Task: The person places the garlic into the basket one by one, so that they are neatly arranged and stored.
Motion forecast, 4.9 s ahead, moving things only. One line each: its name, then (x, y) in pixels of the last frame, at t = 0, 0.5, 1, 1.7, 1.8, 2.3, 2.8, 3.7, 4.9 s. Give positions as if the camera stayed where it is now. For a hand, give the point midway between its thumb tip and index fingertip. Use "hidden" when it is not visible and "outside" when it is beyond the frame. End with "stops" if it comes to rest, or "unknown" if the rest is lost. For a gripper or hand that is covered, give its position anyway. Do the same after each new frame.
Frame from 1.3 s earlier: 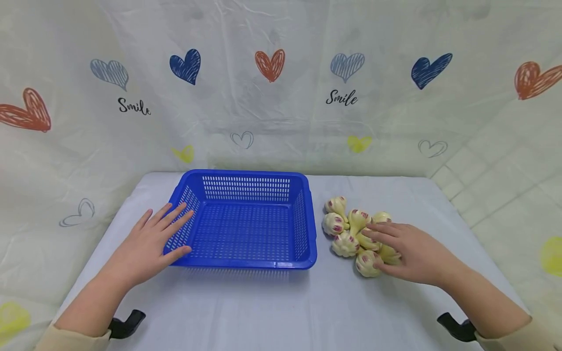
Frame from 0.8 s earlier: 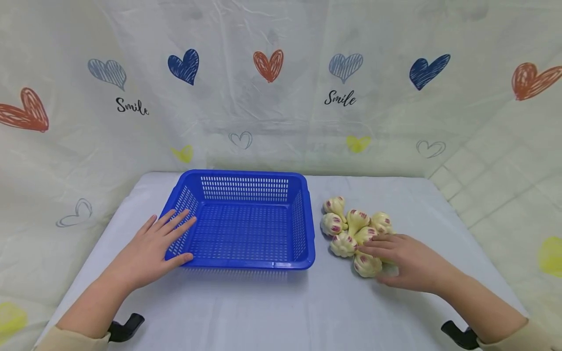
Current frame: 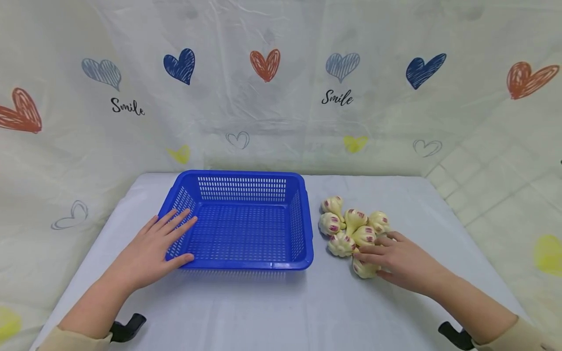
garlic bulb: (364, 266) (358, 269) (360, 270) (355, 274) (355, 275) (355, 278) (357, 277) (356, 272) (362, 254)
right hand: (374, 267) (365, 270) (370, 271) (363, 275) (363, 276) (361, 280) (358, 278) (370, 270) (379, 246)

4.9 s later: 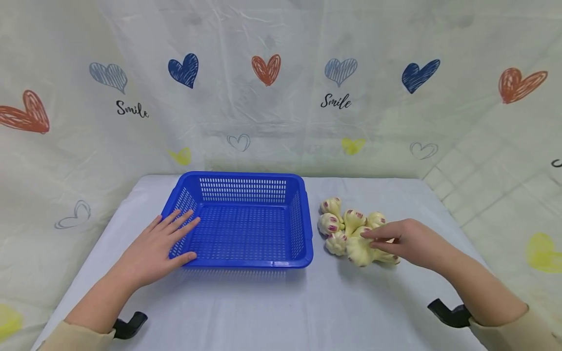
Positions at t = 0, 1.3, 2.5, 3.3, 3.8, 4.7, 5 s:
garlic bulb: (360, 252) (292, 196) (280, 206) stops
right hand: (376, 245) (302, 185) (287, 199) (285, 201) (285, 193) (338, 217) (351, 230)

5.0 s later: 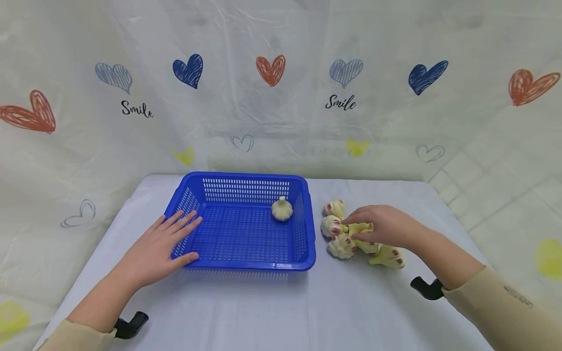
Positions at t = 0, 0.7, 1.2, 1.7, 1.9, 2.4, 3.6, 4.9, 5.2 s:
right hand: (355, 233) (352, 248) (348, 253) (344, 255) (342, 256) (340, 255) (351, 252) (359, 239) (362, 229)

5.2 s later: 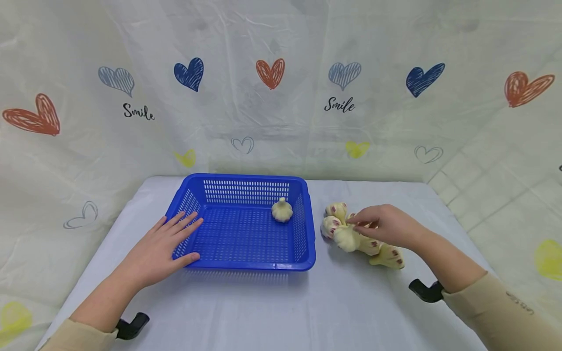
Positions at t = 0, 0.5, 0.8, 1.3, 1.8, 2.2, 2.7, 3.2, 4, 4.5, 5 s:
garlic bulb: (347, 238) (335, 218) (317, 206) (296, 209) (284, 227) (283, 231) (282, 230) stops
right hand: (360, 229) (348, 208) (331, 196) (307, 199) (290, 219) (290, 224) (291, 222) (290, 222) (291, 220) (311, 212) (341, 218)

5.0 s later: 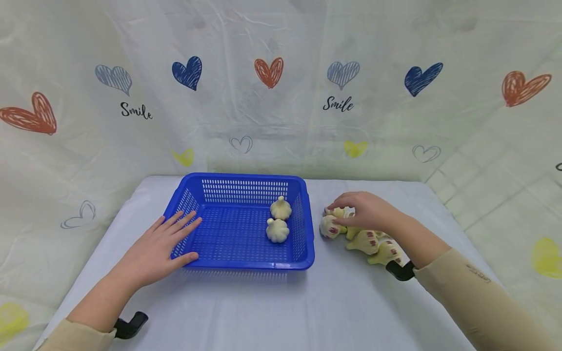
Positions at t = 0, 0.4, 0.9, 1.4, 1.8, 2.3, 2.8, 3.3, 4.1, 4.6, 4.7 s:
garlic bulb: (330, 227) (330, 227) (329, 226) (328, 231) (328, 232) (330, 234) (336, 238) stops
right hand: (339, 217) (341, 221) (339, 227) (337, 231) (335, 233) (333, 235) (335, 241) (338, 241) (349, 235) stops

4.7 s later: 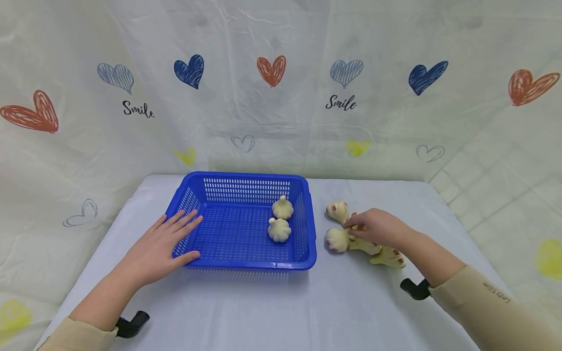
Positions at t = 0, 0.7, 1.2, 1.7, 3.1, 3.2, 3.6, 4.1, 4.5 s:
garlic bulb: (338, 240) (348, 226) (338, 209) (308, 210) (284, 250) stops
right hand: (355, 234) (358, 216) (350, 197) (318, 198) (290, 243) (290, 244) (290, 245) (291, 237) (306, 227)

